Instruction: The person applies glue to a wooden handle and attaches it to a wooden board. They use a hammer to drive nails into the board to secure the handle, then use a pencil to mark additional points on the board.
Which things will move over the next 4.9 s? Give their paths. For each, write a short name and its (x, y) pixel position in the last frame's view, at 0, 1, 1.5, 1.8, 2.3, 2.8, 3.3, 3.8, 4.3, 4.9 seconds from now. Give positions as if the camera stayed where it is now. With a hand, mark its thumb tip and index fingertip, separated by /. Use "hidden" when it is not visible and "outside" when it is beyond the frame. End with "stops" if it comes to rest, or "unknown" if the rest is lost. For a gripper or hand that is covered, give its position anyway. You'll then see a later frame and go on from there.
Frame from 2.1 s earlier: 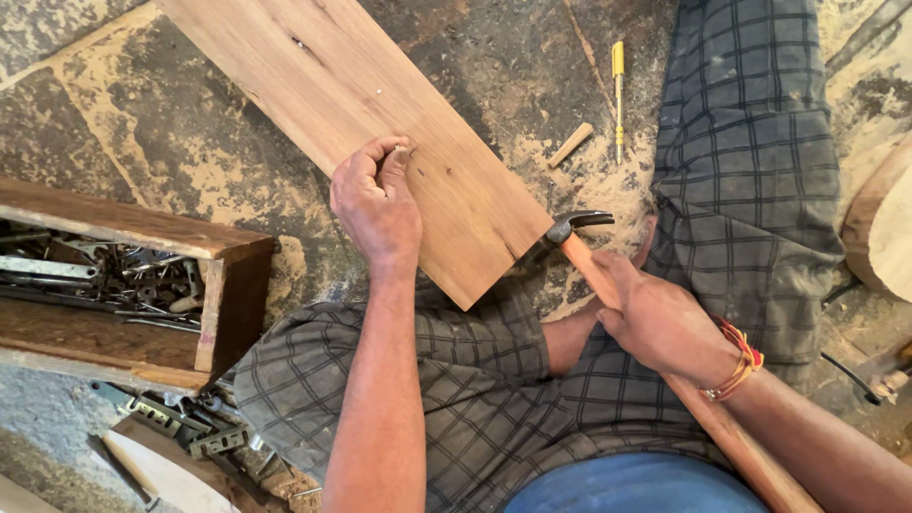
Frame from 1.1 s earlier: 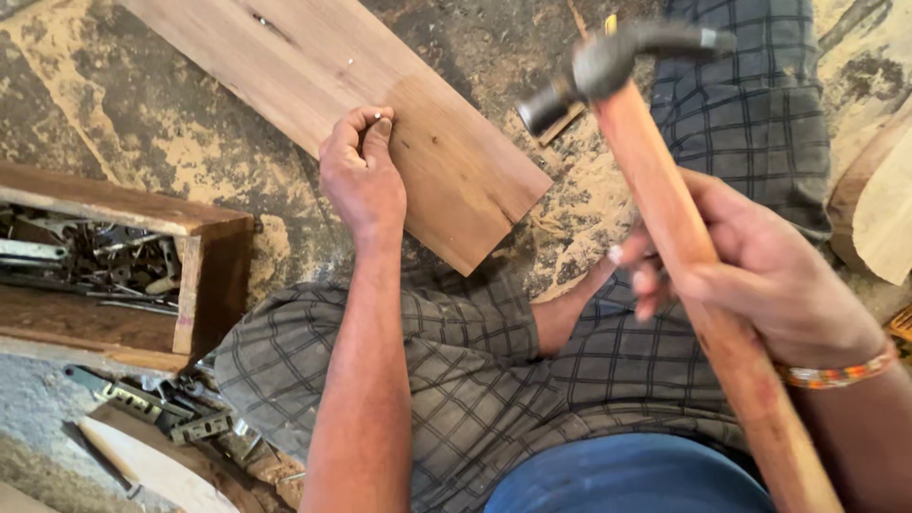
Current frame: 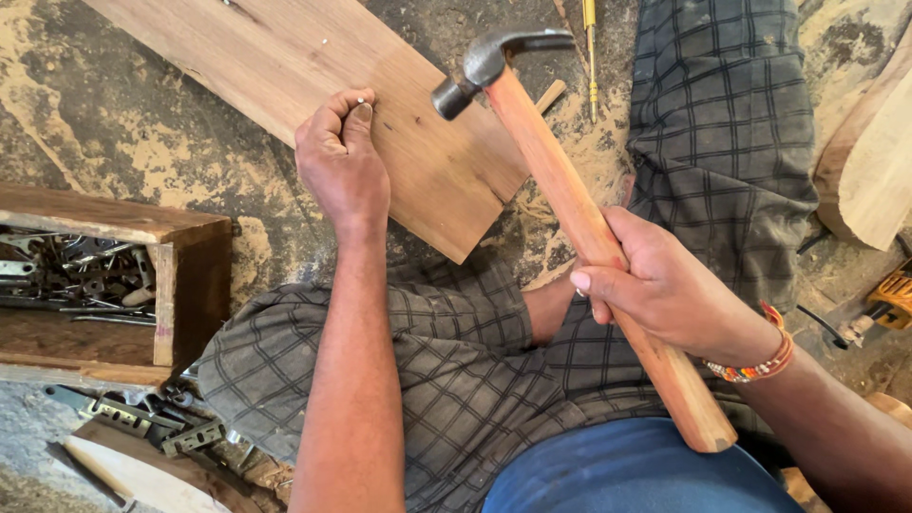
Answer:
wooden board with handle: (311, 57) (311, 57) (311, 57) (311, 57) (311, 57) (320, 48) (321, 52) (320, 49) (320, 41) (318, 39)
claw hammer with wooden handle: (591, 239) (500, 173) (491, 172) (534, 191) (557, 177) (538, 143) (596, 112) (591, 150) (493, 168) (503, 183)
left hand: (365, 103)/(363, 98) (371, 102)/(367, 93) (371, 102)/(370, 92) (370, 113)/(298, 83) (346, 127)/(221, 121) (380, 130)/(370, 122) (380, 126)/(372, 119) (379, 119)/(371, 114) (379, 123)/(371, 122) (378, 118)/(371, 114)
right hand: (576, 275)/(572, 256) (527, 223)/(534, 160) (532, 220)/(538, 157) (547, 219)/(558, 174) (559, 205)/(571, 197) (550, 197)/(564, 138) (557, 215)/(583, 175) (528, 217)/(565, 181) (509, 220)/(526, 205) (523, 204)/(540, 177)

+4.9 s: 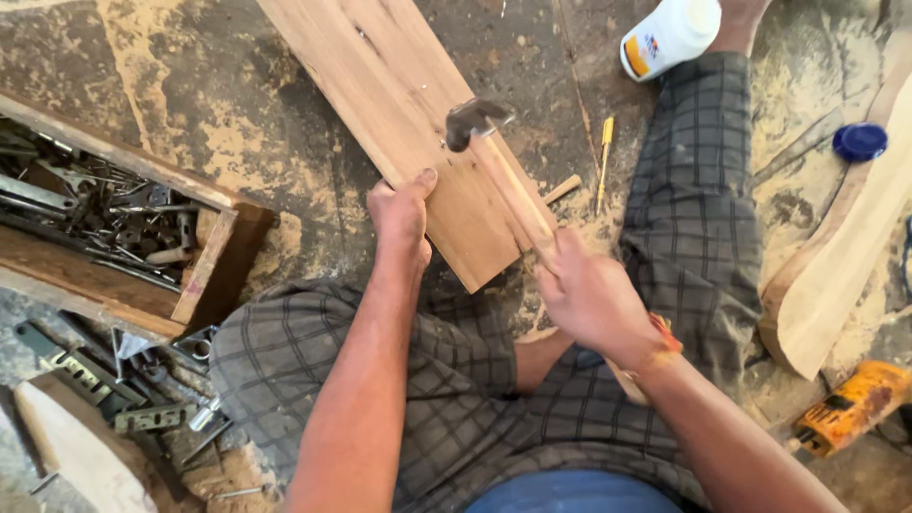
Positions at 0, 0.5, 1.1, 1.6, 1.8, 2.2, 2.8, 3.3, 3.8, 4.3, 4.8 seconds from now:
wooden board with handle: (408, 103) (408, 103) (415, 83) (383, 64) (340, 79) (371, 101) (432, 223) (429, 269) (442, 268) (451, 270) (459, 286)
claw hammer with wooden handle: (542, 239) (542, 236) (619, 359) (591, 381) (581, 364) (612, 400) stops
small yellow glue brush: (604, 164) (604, 164) (604, 164) (604, 164) (604, 164) (604, 164) (658, 146) (495, 114) (499, 114) (548, 121) (592, 208)
left hand: (431, 172)/(423, 168) (431, 169)/(423, 162) (420, 174)/(401, 147) (355, 180)/(388, 156) (317, 179)/(352, 168) (336, 207)/(367, 204) (376, 321)/(410, 323) (350, 370)/(380, 375) (352, 366)/(381, 378) (358, 362)/(390, 372) (377, 336)/(411, 346)
right hand: (541, 265)/(558, 247) (540, 256)/(558, 244) (599, 373)/(597, 367) (575, 399)/(588, 402) (569, 354)/(586, 341) (582, 189)/(614, 173) (595, 178)/(585, 169) (476, 144)/(469, 136) (477, 149)/(476, 131) (509, 166)/(505, 148) (528, 260)/(525, 240)

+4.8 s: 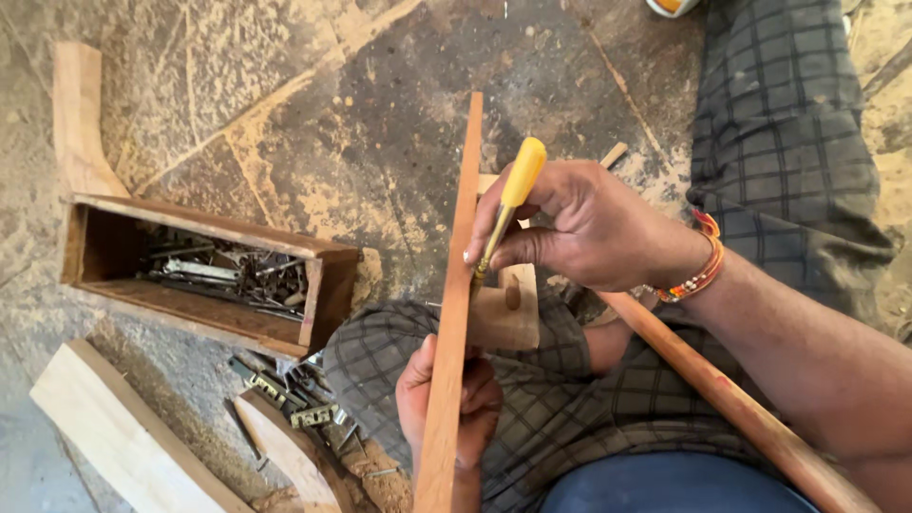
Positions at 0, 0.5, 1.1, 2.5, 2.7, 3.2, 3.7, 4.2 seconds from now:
wooden board with handle: (459, 292) (460, 288) (480, 293) (514, 263) (479, 198) (415, 113) stops
claw hammer with wooden handle: (720, 390) (720, 390) (720, 390) (720, 390) (720, 390) (688, 347) (664, 104) (535, 174)
small yellow glue brush: (507, 211) (511, 183) (551, 164) (643, 217) (664, 132) (664, 100) stops
left hand: (426, 342)/(454, 346) (430, 330)/(456, 328) (445, 322)/(484, 318) (518, 314)/(499, 287) (489, 258)/(475, 235) (447, 161)/(433, 148) (445, 157)/(438, 148) (443, 155)/(438, 147)
right hand: (493, 262)/(480, 246) (496, 242)/(484, 233) (531, 226)/(523, 213) (643, 227)/(645, 217) (656, 142)/(662, 131) (640, 320)/(638, 270) (627, 202)/(634, 146) (549, 205)/(568, 180)

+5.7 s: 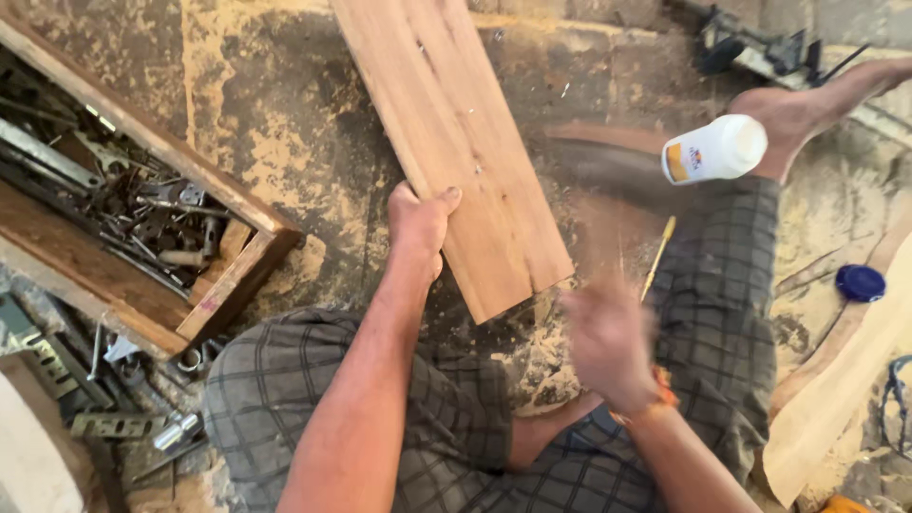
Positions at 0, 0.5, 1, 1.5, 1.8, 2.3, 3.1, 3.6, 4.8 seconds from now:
wooden board with handle: (450, 131) (451, 128) (452, 125) (448, 119) (447, 120) (458, 155) (471, 213) (474, 218) (475, 233)
claw hammer with wooden handle: (606, 271) (557, 267) (571, 261) (616, 230) (586, 275) (595, 312) (596, 352) (576, 339) (569, 344)
left hand: (459, 191)/(443, 181) (457, 188)/(441, 175) (459, 187)/(445, 174) (455, 186)/(440, 175) (457, 183)/(439, 171) (453, 200)/(439, 182) (458, 259)/(452, 255) (415, 237)/(383, 227) (119, 328)/(111, 335)
right hand: (566, 305)/(558, 296) (558, 283)/(579, 279) (555, 271)/(580, 269) (576, 276)/(596, 276) (570, 282)/(582, 278) (553, 316)/(571, 311) (569, 325)/(567, 330) (572, 310)/(576, 316) (568, 308)/(571, 316)

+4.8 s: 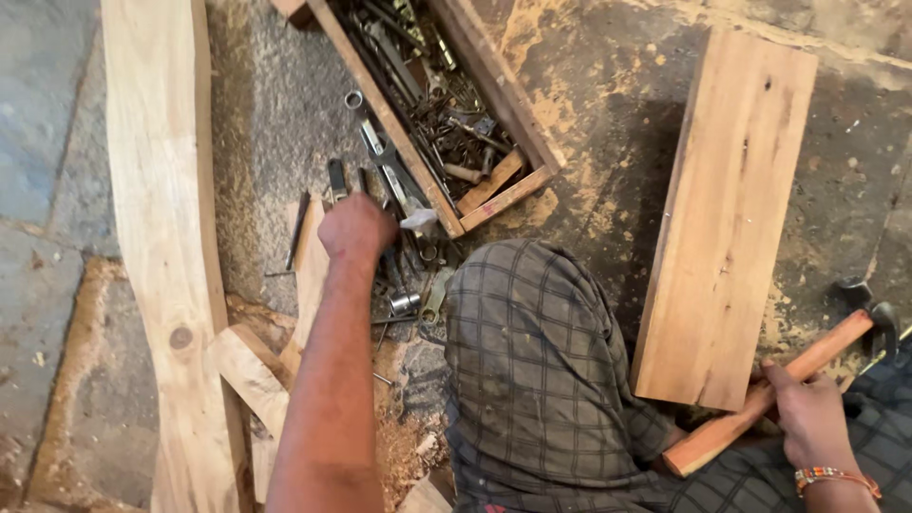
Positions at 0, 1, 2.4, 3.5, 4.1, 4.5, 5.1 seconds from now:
claw hammer with wooden handle: (777, 385) (756, 385) (766, 407) (909, 312) (862, 301) (904, 297) outside
metal nail punch: hidden (542, 232) (742, 159) (749, 170) (724, 175) (768, 178) (762, 156)
left hand: (378, 218)/(368, 221) (538, 226)/(546, 230) (749, 172)/(750, 158) (743, 178)/(754, 164) (717, 177)/(725, 164) (771, 174)/(779, 163) (764, 165)/(774, 155)
right hand: (766, 356)/(765, 365) (756, 361)/(811, 363) (749, 388)/(759, 386) (840, 365)/outside (819, 358)/(902, 311) (893, 361)/outside (865, 373)/outside

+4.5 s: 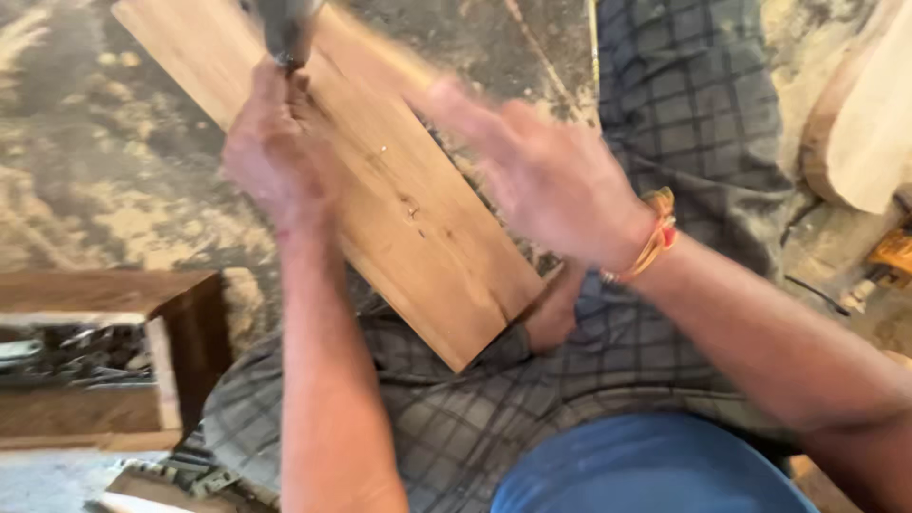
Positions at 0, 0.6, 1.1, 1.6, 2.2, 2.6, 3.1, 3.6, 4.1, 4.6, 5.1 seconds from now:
wooden board with handle: (351, 160) (351, 160) (351, 160) (351, 160) (351, 160) (351, 160) (351, 160) (351, 160) (351, 160) (351, 160) (370, 178)
claw hammer with wooden handle: (442, 100) (491, 121) (459, 95) (499, 80) (514, 145) (613, 245) (651, 306) (613, 296) (647, 284) (677, 338) (674, 294)
metal nail punch: (291, 71) (260, 58) (275, 58) (212, 53) (252, 64) (406, 197) (418, 199) (432, 206) (432, 209) (370, 205) (353, 223)
left hand: (286, 67)/(276, 48) (274, 62)/(267, 42) (285, 76)/(274, 50) (234, 59)/(232, 34) (275, 73)/(278, 61) (412, 198)/(409, 182) (427, 207)/(422, 190) (432, 217)/(438, 198) (420, 220)/(426, 204) (387, 207)/(396, 198) (354, 216)/(366, 211)
right hand: (513, 145)/(484, 28) (505, 183)/(500, 79) (503, 156)/(481, 50) (507, 143)/(482, 13) (519, 203)/(519, 101) (612, 294)/(620, 198) (649, 347)/(663, 272) (619, 323)/(608, 276) (652, 328)/(645, 270) (640, 335)/(632, 299) (631, 277)/(631, 259)

